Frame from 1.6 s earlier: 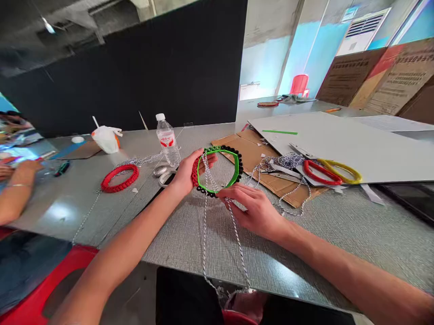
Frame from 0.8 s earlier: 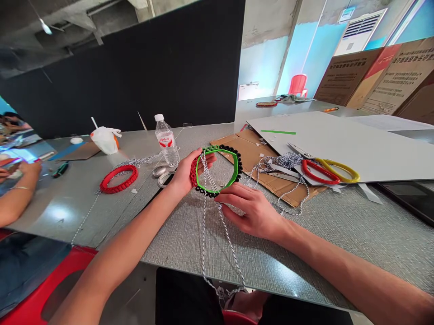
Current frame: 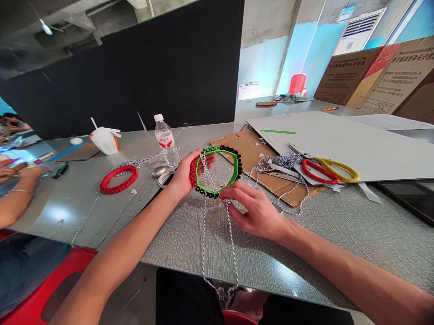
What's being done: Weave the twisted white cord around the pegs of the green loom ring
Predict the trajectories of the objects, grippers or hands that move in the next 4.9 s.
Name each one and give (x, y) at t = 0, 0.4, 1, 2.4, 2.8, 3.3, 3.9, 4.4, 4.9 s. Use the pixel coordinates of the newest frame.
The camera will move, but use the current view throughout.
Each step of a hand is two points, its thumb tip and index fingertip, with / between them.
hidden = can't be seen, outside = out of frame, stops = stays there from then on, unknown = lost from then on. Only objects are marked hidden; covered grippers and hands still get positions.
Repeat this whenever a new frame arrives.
right hand: (229, 202)/(219, 200) (230, 202)/(221, 202) (234, 206)/(232, 212) (230, 208)/(232, 215) (229, 208)/(232, 215) (231, 203)/(221, 202) (230, 202)/(216, 200) stops

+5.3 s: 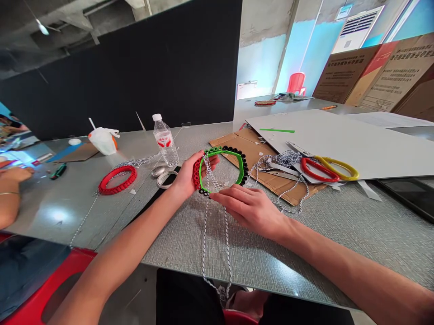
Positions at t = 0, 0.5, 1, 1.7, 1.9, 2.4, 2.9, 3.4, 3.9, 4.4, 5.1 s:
green loom ring with black and red pegs: (220, 172) (220, 171) (214, 163) (219, 155) (224, 159) (227, 164) (230, 174) (222, 166) (214, 158) (213, 159) (210, 156)
twisted white cord: (227, 226) (221, 225) (219, 221) (229, 219) (227, 221) (222, 226) (223, 228) (224, 231) (217, 226) (214, 227) (246, 234)
left hand: (204, 152)/(212, 149) (203, 151)/(211, 149) (193, 149)/(203, 146) (196, 151)/(207, 150) (201, 153)/(213, 153) (202, 150)/(215, 151) unknown
right hand: (226, 205)/(211, 198) (224, 204)/(213, 195) (253, 172)/(253, 171) (242, 180)/(237, 182) (238, 184)/(234, 188) (271, 169)/(261, 166) (247, 165)/(245, 170) (249, 172)/(232, 175) (258, 173)/(257, 177) (226, 207)/(224, 215) (259, 272)/(250, 265)

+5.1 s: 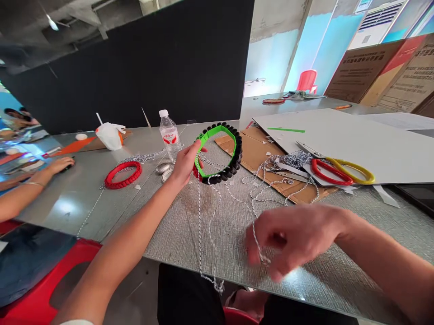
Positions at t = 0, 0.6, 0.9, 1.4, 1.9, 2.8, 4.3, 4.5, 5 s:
green loom ring with black and red pegs: (218, 153) (219, 155) (222, 158) (222, 157) (223, 167) (212, 155) (210, 156) (211, 152) (208, 152)
twisted white cord: (254, 235) (250, 242) (240, 237) (243, 241) (252, 240) (239, 241) (225, 236) (226, 235) (230, 235)
left hand: (202, 139)/(208, 150) (203, 140)/(209, 153) (206, 141)/(213, 155) (203, 143)/(213, 153) (216, 154)/(215, 160) (200, 144)/(202, 150) (190, 139)/(191, 148) (187, 139)/(188, 150) (184, 140)/(185, 150)
right hand: (268, 275)/(257, 266) (268, 287)/(274, 299) (231, 197)/(227, 193) (232, 191)/(232, 189) (240, 185)/(233, 182) (254, 241)/(259, 248) (270, 246)/(251, 248) (230, 180)/(229, 187) (245, 247)/(254, 253)

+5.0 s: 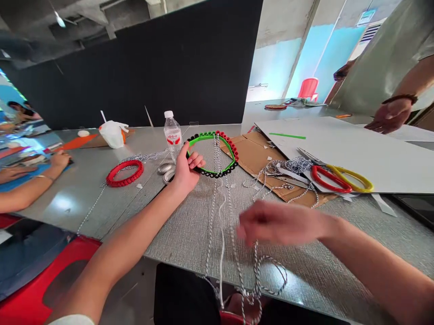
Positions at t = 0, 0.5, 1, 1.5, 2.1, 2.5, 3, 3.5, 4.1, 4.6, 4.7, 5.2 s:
green loom ring with black and red pegs: (212, 154) (213, 155) (217, 157) (216, 155) (214, 153) (218, 156) (213, 152) (215, 155) (219, 158) (223, 154) (224, 155) (217, 161)
twisted white cord: (233, 237) (249, 239) (231, 229) (224, 229) (233, 226) (230, 218) (228, 236) (228, 234) (232, 225) (241, 227) stops
left hand: (189, 141)/(190, 152) (190, 141)/(191, 151) (194, 142)/(193, 154) (192, 140)/(192, 151) (189, 137)/(191, 147) (192, 139)/(196, 147) (188, 138)/(191, 148) (191, 139)/(192, 151) (195, 138)/(196, 150) (198, 142)/(200, 147) (198, 145)/(201, 147) (207, 141)/(202, 154)
right hand: (248, 249)/(255, 255) outside (226, 207)/(227, 219) (227, 187)/(230, 195) (234, 213)/(236, 225) (226, 183)/(229, 192) (260, 289)/(251, 287) (230, 245)/(237, 261) (226, 194)/(228, 211) (242, 176)/(237, 186) (244, 175)/(239, 186) (241, 182)/(237, 192)

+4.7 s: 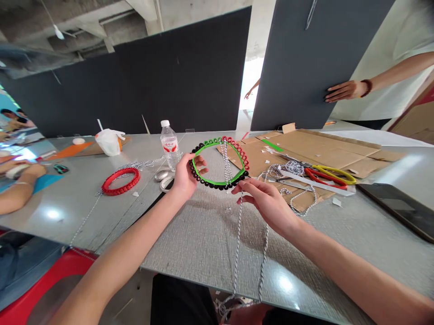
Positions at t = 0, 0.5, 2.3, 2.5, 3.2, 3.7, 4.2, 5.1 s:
green loom ring with black and red pegs: (220, 162) (213, 168) (214, 172) (214, 172) (219, 175) (220, 175) (221, 176) (230, 189)
twisted white cord: (239, 233) (238, 234) (267, 234) (266, 229) (266, 228) (268, 230) (268, 230) (262, 232)
left hand: (195, 153)/(198, 155) (203, 150)/(199, 162) (209, 152)/(201, 163) (208, 152)/(200, 164) (212, 155)/(205, 166) (213, 155)/(206, 165) (215, 156)/(207, 166) (230, 167)/(224, 170)
right hand: (239, 181)/(235, 192) (236, 188)/(233, 198) (281, 182)/(279, 179) (278, 171)/(271, 165) (271, 171)/(262, 167) (272, 175)/(257, 168) (271, 175)/(263, 171) (261, 180)/(249, 175)

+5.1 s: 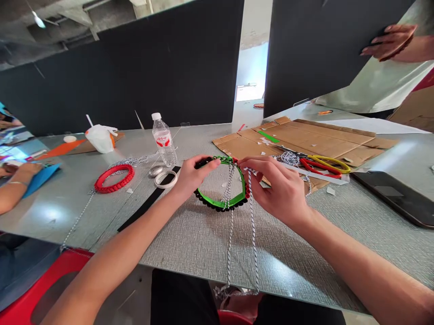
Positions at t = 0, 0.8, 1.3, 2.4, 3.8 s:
green loom ring with black and red pegs: (222, 183) (223, 186) (224, 187) (220, 192) (227, 180)
twisted white cord: (253, 226) (244, 228) (242, 228) (224, 229) (216, 232)
left hand: (221, 160)/(216, 163) (225, 163)/(220, 164) (227, 164)/(221, 164) (217, 163)/(210, 170) (226, 166)/(228, 153)
right hand: (253, 172)/(240, 167) (242, 171)/(231, 167) (237, 172)/(229, 169) (260, 176)/(249, 175) (233, 171)/(230, 167)

